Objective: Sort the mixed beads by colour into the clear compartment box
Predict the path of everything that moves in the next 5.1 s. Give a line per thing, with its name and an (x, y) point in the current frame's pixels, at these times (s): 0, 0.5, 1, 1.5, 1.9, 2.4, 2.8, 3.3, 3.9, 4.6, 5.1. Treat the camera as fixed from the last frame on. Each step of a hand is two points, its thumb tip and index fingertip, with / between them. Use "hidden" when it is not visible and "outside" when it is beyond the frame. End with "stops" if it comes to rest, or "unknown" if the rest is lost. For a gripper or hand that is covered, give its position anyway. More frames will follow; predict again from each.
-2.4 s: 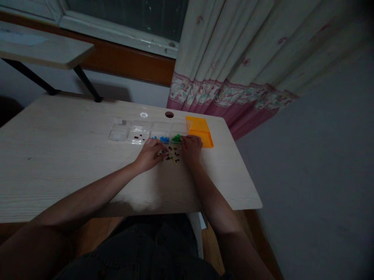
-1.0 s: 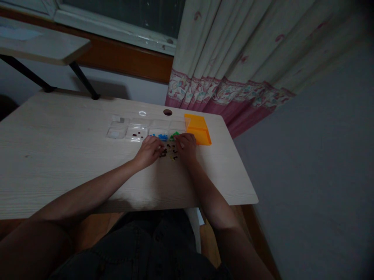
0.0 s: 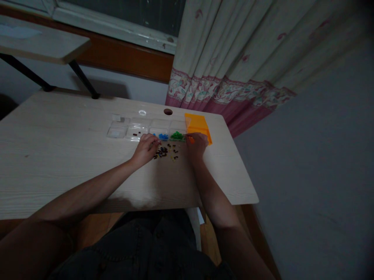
small dark bead: hidden hidden hidden (160, 152) (159, 151) (152, 139) hidden hidden hidden hidden hidden
left hand: (159, 141)/(160, 145) (159, 140)/(160, 143) (164, 158)/(163, 152) (160, 155)/(159, 151) (160, 154)/(159, 153) (153, 136)/(152, 137) (153, 134)/(152, 135) (161, 154)/(159, 150) (158, 146)/(158, 145) (152, 132)/(153, 133) (163, 147)/(165, 140)
right hand: (186, 134)/(186, 136) (188, 132)/(186, 137) (185, 134)/(183, 137) (184, 134)/(181, 137) (182, 135)/(180, 137) (168, 143)/(168, 144) (163, 148)/(162, 148) (164, 150)/(161, 150) (165, 149)/(163, 148) (167, 144)/(165, 144) (165, 142)/(165, 144)

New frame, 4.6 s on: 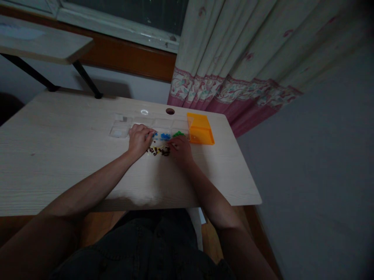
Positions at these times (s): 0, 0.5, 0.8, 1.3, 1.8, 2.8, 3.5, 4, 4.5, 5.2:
small blue bead: hidden (166, 141) (163, 142) (164, 142) (159, 133) (156, 131) hidden hidden hidden hidden
left hand: (154, 132)/(155, 132) (165, 147)/(167, 140) (165, 146)/(167, 143) (164, 145)/(167, 143) (157, 136)/(160, 134) (153, 134)/(156, 130) (154, 135)/(158, 130) (162, 146)/(167, 141) (163, 147)/(164, 146) (161, 145)/(160, 147)
right hand: (169, 144)/(167, 144) (167, 142)/(167, 143) (166, 143)/(165, 144) (166, 142)/(165, 144) (176, 136)/(174, 140) (178, 135)/(175, 138) (164, 148)/(162, 149) (168, 144)/(165, 144) (166, 145)/(163, 145) (166, 146)/(163, 146)

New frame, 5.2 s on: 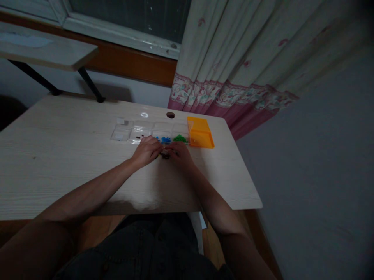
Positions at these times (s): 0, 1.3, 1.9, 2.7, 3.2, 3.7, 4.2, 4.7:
small pale bead: (169, 147) (195, 139) hidden hidden hidden hidden hidden hidden
left hand: (162, 148)/(161, 151) (152, 145)/(153, 146) (149, 157)/(149, 156) (152, 156)/(151, 157) (151, 156)/(151, 155) (153, 156)/(152, 156) (154, 157)/(154, 155) (155, 154)/(154, 155)
right hand: (166, 150)/(164, 149) (198, 137)/(195, 139) (182, 140)/(181, 141) (172, 147)/(170, 147) (168, 150)/(166, 150) (167, 151)/(165, 151) (166, 152)/(165, 152) (162, 155)/(160, 154)

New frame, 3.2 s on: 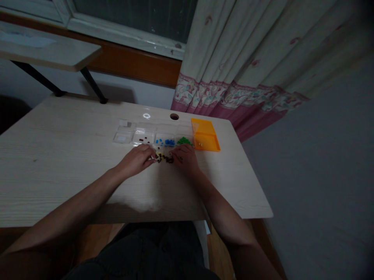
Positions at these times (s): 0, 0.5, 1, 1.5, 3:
small pale bead: hidden hidden hidden (166, 156) (203, 140)
left hand: (155, 160)/(154, 158) (157, 160)/(155, 160) (158, 161)/(158, 159) (159, 158)/(158, 159) (154, 148)/(152, 154)
right hand: (172, 153)/(169, 154) (171, 154)/(169, 154) (170, 155)/(168, 155) (166, 159)/(164, 158) (205, 140)/(202, 140)

